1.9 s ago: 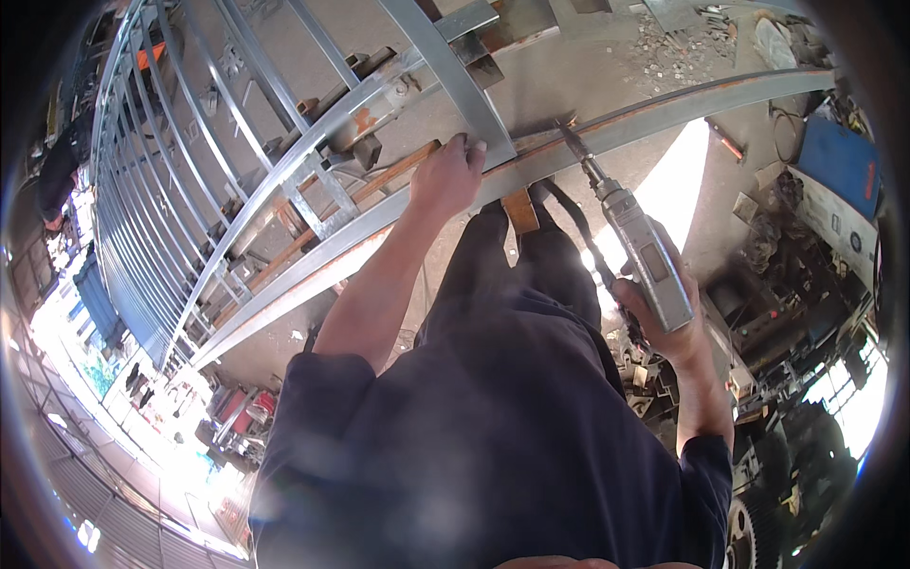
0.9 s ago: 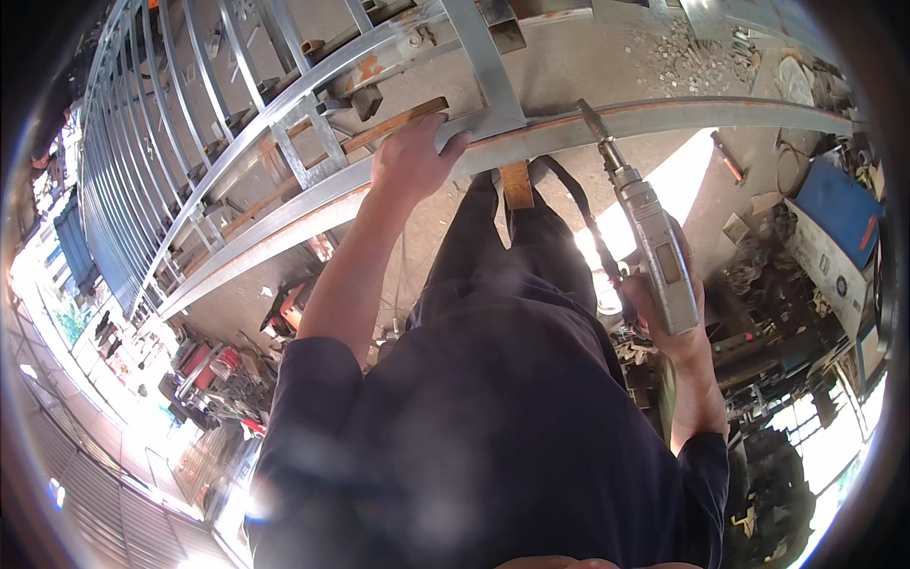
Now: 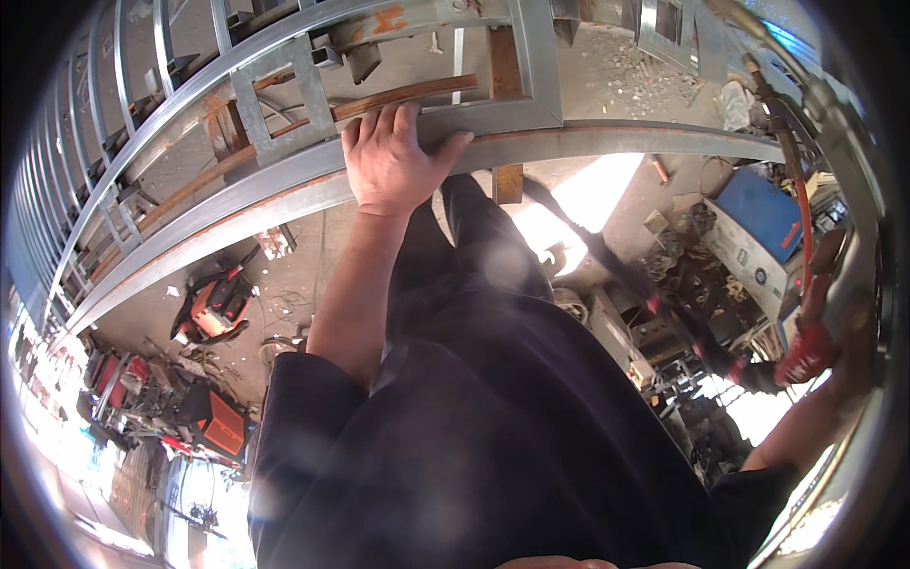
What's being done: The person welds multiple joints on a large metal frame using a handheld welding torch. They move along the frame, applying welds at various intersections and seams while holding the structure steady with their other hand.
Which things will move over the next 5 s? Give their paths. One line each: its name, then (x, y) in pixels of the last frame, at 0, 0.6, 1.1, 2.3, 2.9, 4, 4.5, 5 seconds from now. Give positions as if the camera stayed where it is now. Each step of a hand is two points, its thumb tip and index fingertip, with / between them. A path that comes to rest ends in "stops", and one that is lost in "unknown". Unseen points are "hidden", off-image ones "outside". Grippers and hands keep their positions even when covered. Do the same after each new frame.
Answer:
silver handheld welding torch: (847, 178) (553, 13) (528, 11) (510, 12) (511, 9) outside (711, 183) (644, 213)
black sleeved torch cable with red tape: (668, 316) (594, 289) (574, 308) (563, 317) (557, 333) (585, 382) (624, 312) hidden
left hand: (463, 140)/(413, 105) (476, 141)/(435, 121) (477, 142)/(441, 120) (471, 134)/(445, 119) (472, 137)/(443, 115) (470, 134)/(443, 121) (450, 128)/(428, 113) (611, 192)/(577, 157)
right hand: (815, 277)/(811, 218) (546, 50)/(593, 62) (511, 46)/(562, 49) (495, 47)/(544, 46) (487, 48)/(550, 39) (574, 37)/(633, 26) (688, 244)/(693, 213) (643, 240)/(638, 178)

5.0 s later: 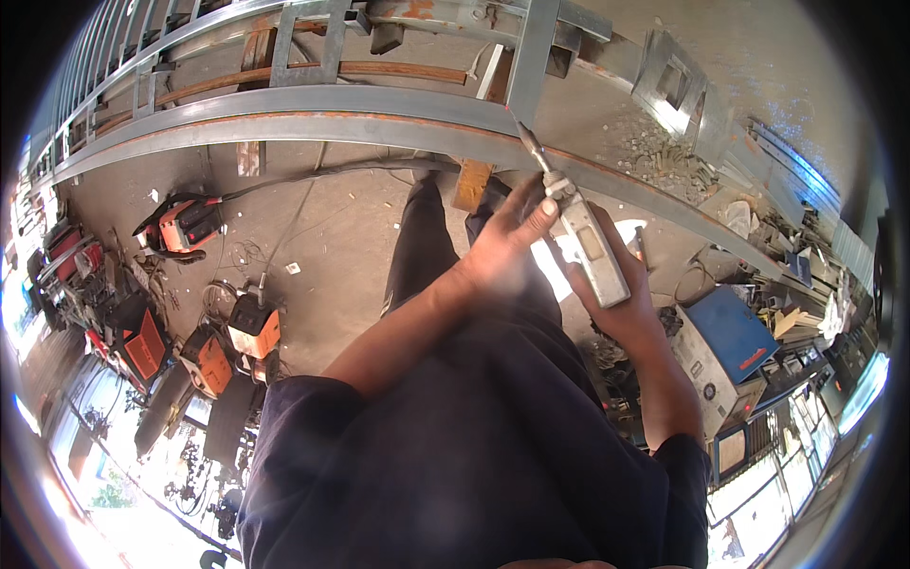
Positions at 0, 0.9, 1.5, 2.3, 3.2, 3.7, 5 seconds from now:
silver handheld welding torch: (584, 239) (555, 235) (555, 238) (563, 247) (567, 257) (569, 261) (585, 257)
right hand: (576, 267)/(588, 204) (551, 259)/(565, 192) (549, 259)/(564, 190) (554, 268)/(572, 201) (558, 278)/(576, 213) (560, 283)/(578, 220) (574, 284)/(591, 222)

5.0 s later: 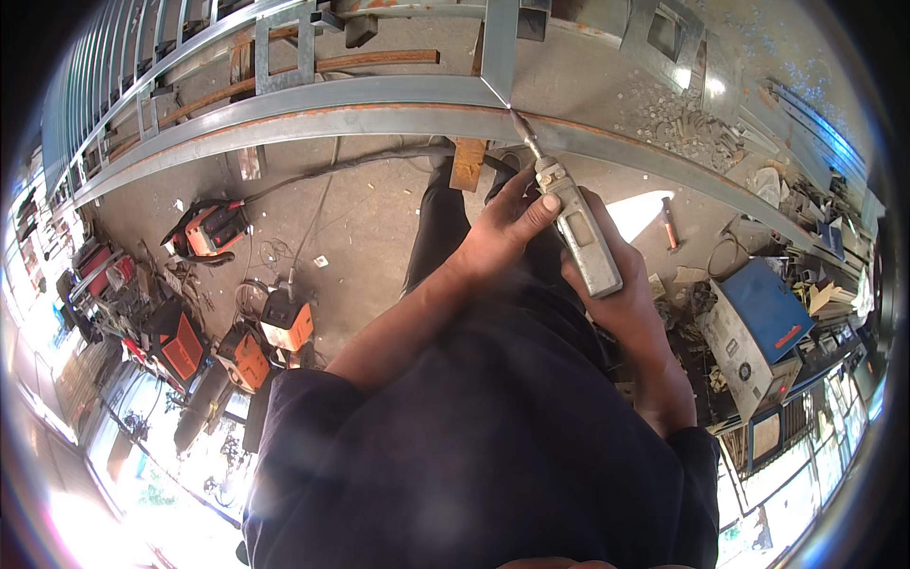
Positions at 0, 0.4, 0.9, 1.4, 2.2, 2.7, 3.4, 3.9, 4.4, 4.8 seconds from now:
silver handheld welding torch: (577, 228) (579, 228) (622, 229) (597, 115) (598, 106) (586, 90) (580, 65) (573, 56) (572, 57) (572, 68)
black sleeved torch cable with red tape: hidden hidden hidden (565, 262) (522, 185) (552, 171) (532, 170) (530, 158) (529, 155) (526, 172)
left hand: (558, 198)/(536, 168) (556, 197)/(539, 165) (595, 219)/(563, 161) (553, 157)/(572, 156) (577, 3)/(585, 3) (566, 7)/(571, 2) stops
right hand: (569, 258)/(580, 188) (571, 257)/(580, 185) (594, 262)/(606, 217) (562, 140)/(570, 130) (564, 114)/(560, 114) (553, 96)/(567, 84) (544, 66)/(541, 74) (536, 52)/(539, 64) (538, 51)/(537, 64) (531, 67)/(545, 66)

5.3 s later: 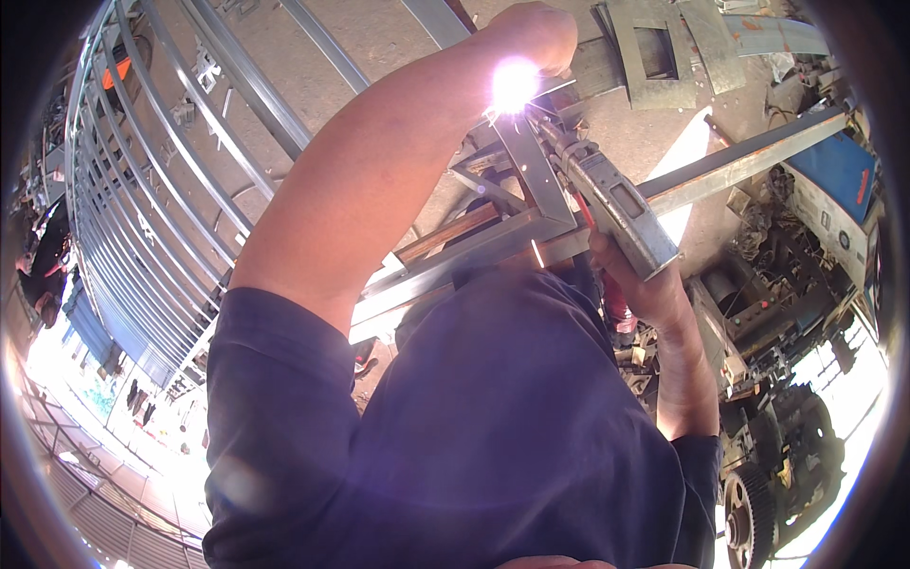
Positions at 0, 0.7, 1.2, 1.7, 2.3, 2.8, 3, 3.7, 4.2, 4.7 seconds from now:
silver handheld welding torch: (619, 205) (619, 212) (620, 219) (605, 196) (751, 290) hidden hidden outside outside outside
black sleeved torch cable with red tape: (621, 334) (622, 340) (627, 360) (616, 356) (644, 425) (732, 354) (726, 341) (582, 332) (547, 176) (565, 150)
left hand: (563, 63)/(549, 49) (575, 62)/(557, 46) (513, 7)/(474, 1) (495, 298)/(492, 278) (587, 330)/(596, 284) (590, 316)/(586, 300) (546, 360)/(534, 346) outside outside outside
right hand: (593, 234)/(594, 232) (597, 253)/(595, 213) (595, 248)/(598, 230) (584, 229)/(590, 210) (721, 353)/(715, 285) unknown

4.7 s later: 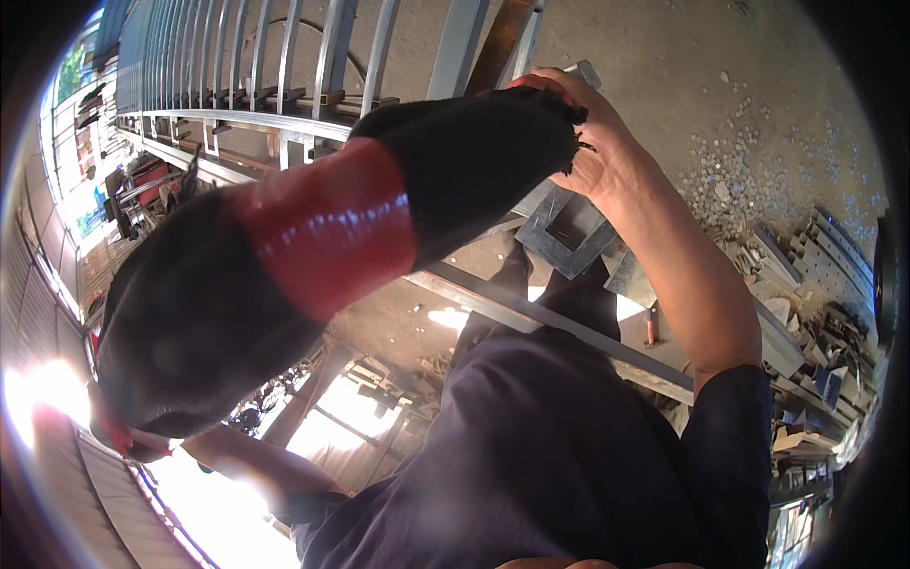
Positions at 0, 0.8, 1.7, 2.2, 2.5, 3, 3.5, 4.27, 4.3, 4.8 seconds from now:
silver handheld welding torch: (580, 74) (577, 77) (573, 73) (569, 73) (571, 74) (585, 93) (509, 146) (401, 301) (404, 296) (378, 246)
black sleeved torch cable with red tape: (320, 235) (278, 266) (234, 301) (225, 313) (223, 318) (419, 417) (407, 391) (374, 361) (375, 358) (331, 317)
left hand: (130, 387)/(114, 364) (153, 381)/(135, 367) (168, 381)/(149, 375) (182, 383)/(162, 382) (187, 382)/(168, 383) (259, 354)/(240, 353) (377, 301)/(371, 289) (360, 274)/(360, 252) (361, 266)/(359, 244) (377, 181)/(378, 140)
right hand: (537, 69)/(520, 83) (541, 69)/(515, 82) (527, 71)/(504, 85) (522, 72)/(495, 87) (524, 70)/(493, 88) (608, 77)/(571, 95) (504, 236)/(514, 151) (381, 312)/(414, 299) (380, 303)/(413, 293) (353, 250)/(381, 247)

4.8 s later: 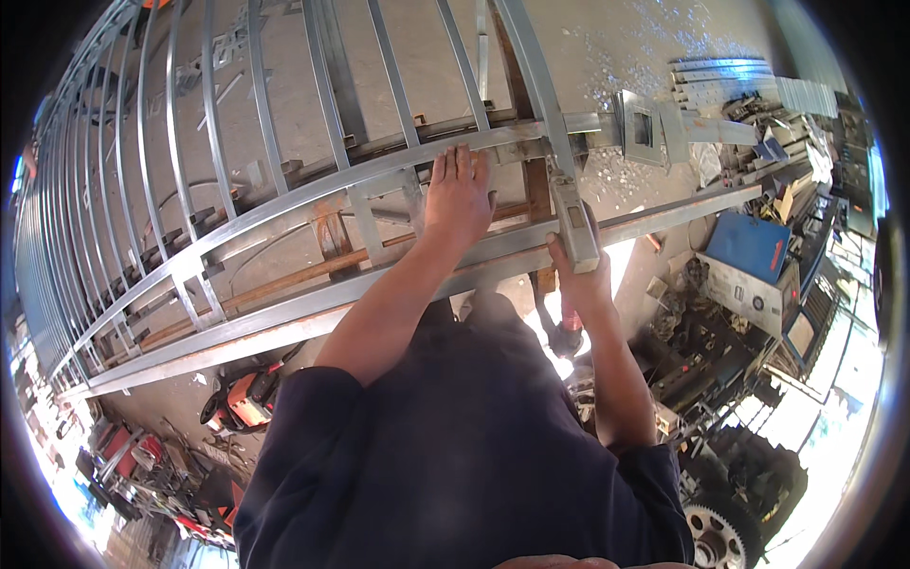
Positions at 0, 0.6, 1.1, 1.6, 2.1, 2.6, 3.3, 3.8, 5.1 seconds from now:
silver handheld welding torch: (572, 216) (559, 206) (555, 200) (557, 199) (560, 206) (558, 209) (590, 243) (836, 298) (556, 73)
black sleeved torch cable with red tape: (562, 339) (544, 318) (536, 315) (533, 320) (535, 325) (534, 327) (537, 336) (664, 377) (678, 146)
left hand: (491, 195)/(478, 151) (492, 202)/(476, 158) (492, 204)/(478, 158) (490, 201)/(477, 157) (490, 201)/(478, 157) (488, 200)/(477, 157) (487, 201)/(478, 158) (485, 195)/(478, 155) (468, 96)/(443, 91)
right hand: (551, 239)/(564, 225) (540, 229)/(569, 195) (533, 221)/(571, 187) (534, 216)/(566, 184) (535, 222)/(570, 191) (534, 231)/(565, 199) (563, 265)/(573, 252) (820, 305)/(814, 286) (584, 93)/(571, 91)

